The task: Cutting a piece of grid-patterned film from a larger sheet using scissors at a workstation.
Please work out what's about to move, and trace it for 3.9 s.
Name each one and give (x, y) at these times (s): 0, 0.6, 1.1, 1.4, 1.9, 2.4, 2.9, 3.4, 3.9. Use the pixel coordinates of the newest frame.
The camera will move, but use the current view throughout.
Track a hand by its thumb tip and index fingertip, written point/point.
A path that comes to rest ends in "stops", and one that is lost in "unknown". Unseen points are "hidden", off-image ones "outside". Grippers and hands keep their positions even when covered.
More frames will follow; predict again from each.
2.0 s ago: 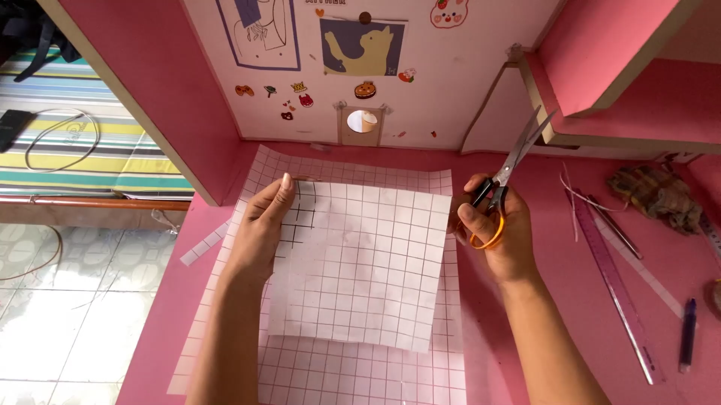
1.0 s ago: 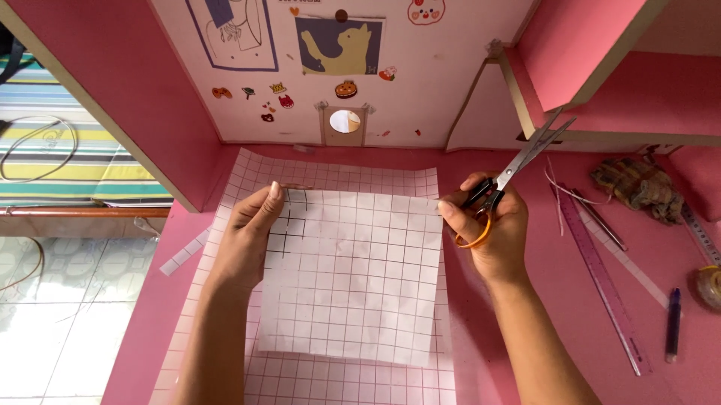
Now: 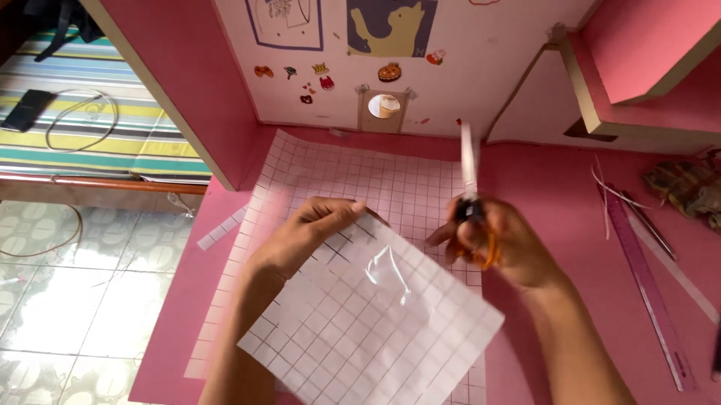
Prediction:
small square of grid-patterned film: (372, 321) (377, 328) (377, 235) (314, 228) (342, 166) (351, 169) (341, 176) stops
orange and black handled scissors: (471, 202) (451, 224) (480, 253) (495, 208) (452, 224) (446, 230) (442, 232) stops
left hand: (374, 198)/(375, 228) (386, 218)/(375, 253) (386, 374)/(436, 333) (406, 261)/(406, 306) (431, 192)/(420, 257) (440, 191)/(421, 243) (435, 194)/(412, 240) stops
right hand: (459, 226)/(448, 221) (420, 276)/(425, 240) (445, 203)/(447, 211) (439, 217)/(458, 174) (461, 257)/(420, 232) (447, 263)/(413, 241) (446, 266)/(415, 255) stops

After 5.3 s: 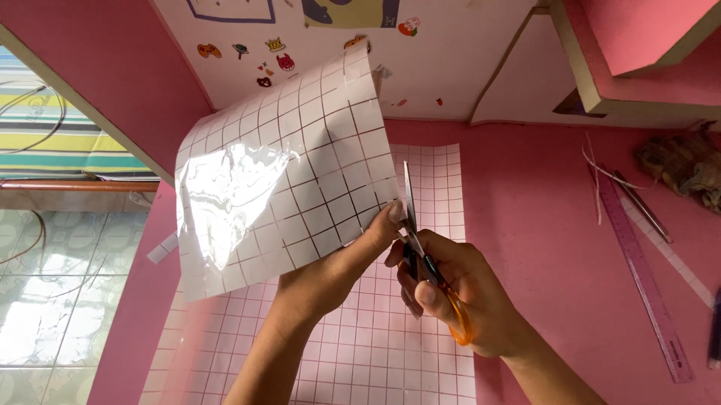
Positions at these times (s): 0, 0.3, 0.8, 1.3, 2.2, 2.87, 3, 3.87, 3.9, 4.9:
right hand: (421, 287)/(390, 271) (422, 286)/(390, 271) (421, 288)/(393, 274) (420, 286)/(391, 274) (417, 288)/(395, 277) (412, 290)/(393, 278) (410, 290)/(395, 277) (406, 291)/(394, 280) stops

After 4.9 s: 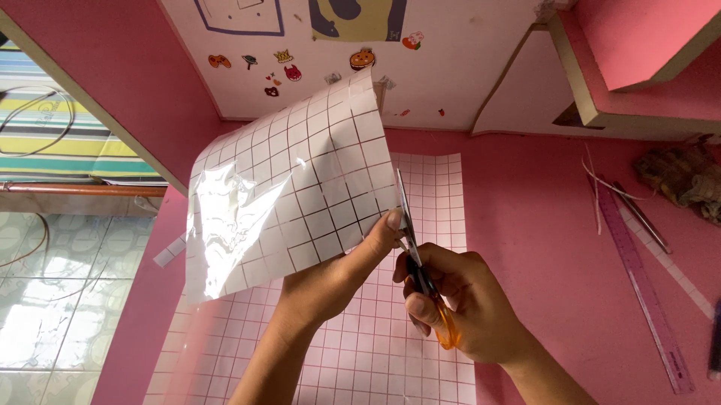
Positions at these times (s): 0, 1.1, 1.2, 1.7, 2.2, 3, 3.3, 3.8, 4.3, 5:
left hand: (403, 208)/(375, 258) (404, 209)/(382, 268) (403, 209)/(380, 266) (403, 208)/(373, 259) (404, 208)/(380, 265) (404, 207)/(372, 260) (404, 207)/(376, 265) (404, 208)/(379, 269) (406, 210)/(386, 273) (402, 208)/(372, 260)

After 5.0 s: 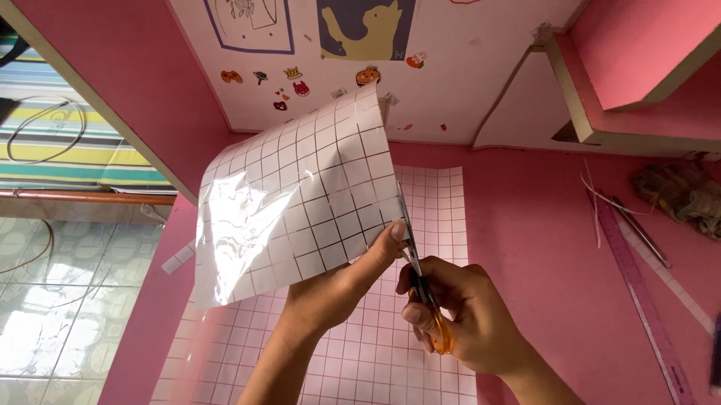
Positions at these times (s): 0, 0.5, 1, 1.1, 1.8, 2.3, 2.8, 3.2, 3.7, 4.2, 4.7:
small square of grid-patterned film: (301, 200) (301, 200) (300, 200) (300, 200) (311, 205) (323, 213) stops
orange and black handled scissors: (415, 262) (415, 262) (415, 262) (415, 262) (421, 258) (428, 257) stops
left hand: (407, 219)/(378, 268) (407, 219)/(376, 270) (407, 220)/(378, 268) (409, 221)/(380, 270) (417, 232)/(392, 281) (444, 247)/(424, 316) (439, 246)/(426, 317) (439, 245)/(428, 319) (439, 245)/(430, 313) (438, 244)/(431, 313) (435, 248)/(416, 299)
right hand: (401, 306)/(403, 298) (399, 307)/(403, 299) (399, 307)/(401, 297) (399, 309)/(402, 298) (414, 304)/(403, 296) (424, 298)/(416, 295) (422, 298)/(417, 295) (419, 298)/(415, 295) (419, 298)/(418, 295) (418, 297)/(415, 294) (417, 298)/(420, 298)

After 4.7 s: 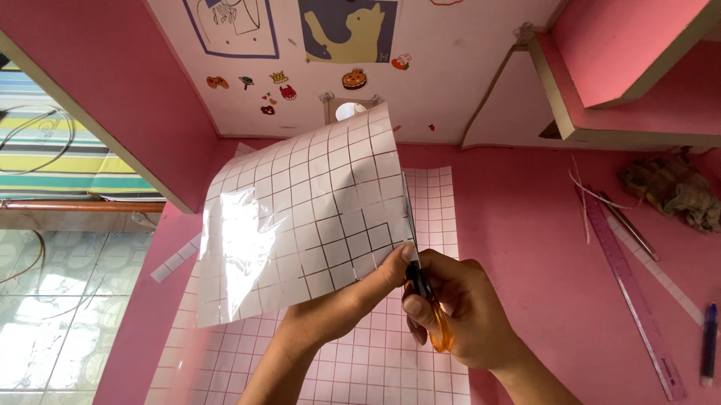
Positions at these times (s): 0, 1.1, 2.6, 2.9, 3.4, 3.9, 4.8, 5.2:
left hand: (418, 249)/(401, 301) (415, 244)/(384, 281) (416, 247)/(372, 278) (419, 252)/(382, 281) (428, 259)/(415, 315) (422, 256)/(404, 294) (424, 254)/(394, 287) (422, 254)/(394, 288)

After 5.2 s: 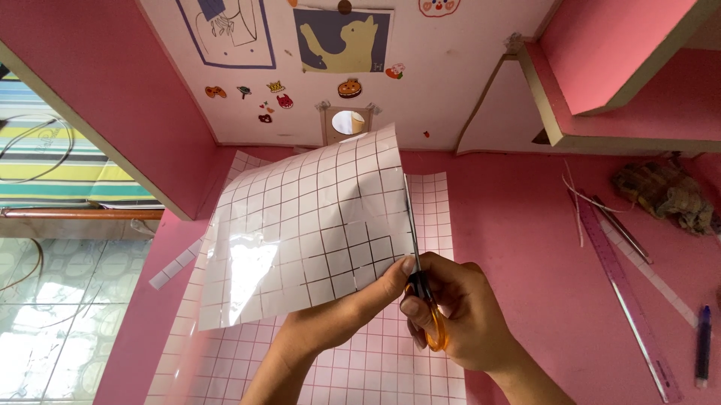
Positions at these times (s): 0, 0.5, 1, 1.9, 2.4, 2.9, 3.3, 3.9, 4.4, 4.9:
small square of grid-patterned film: (311, 230) (316, 227) (329, 213) (364, 202) (376, 186) (371, 177) (294, 143) (298, 157) (303, 164) (303, 165)
orange and black handled scissors: (417, 264) (427, 254) (461, 227) (568, 116) (593, 107) (434, 277) (403, 231) (399, 258) stops
left hand: (414, 259)/(388, 292) (423, 263)/(412, 326) (378, 291)/(426, 279) (384, 300)/(431, 308) (448, 294)/(446, 281) (391, 238)/(385, 244) (346, 214)/(344, 221) (377, 227)/(378, 257) (379, 233)/(373, 255) (378, 237)/(374, 246)
right hand: (402, 300)/(406, 299) (423, 297)/(408, 291) (454, 265)/(430, 250) (484, 158)/(508, 115) (494, 149)/(519, 112) (414, 243)/(418, 237) (397, 270)/(369, 235) (401, 308)/(372, 284) stops

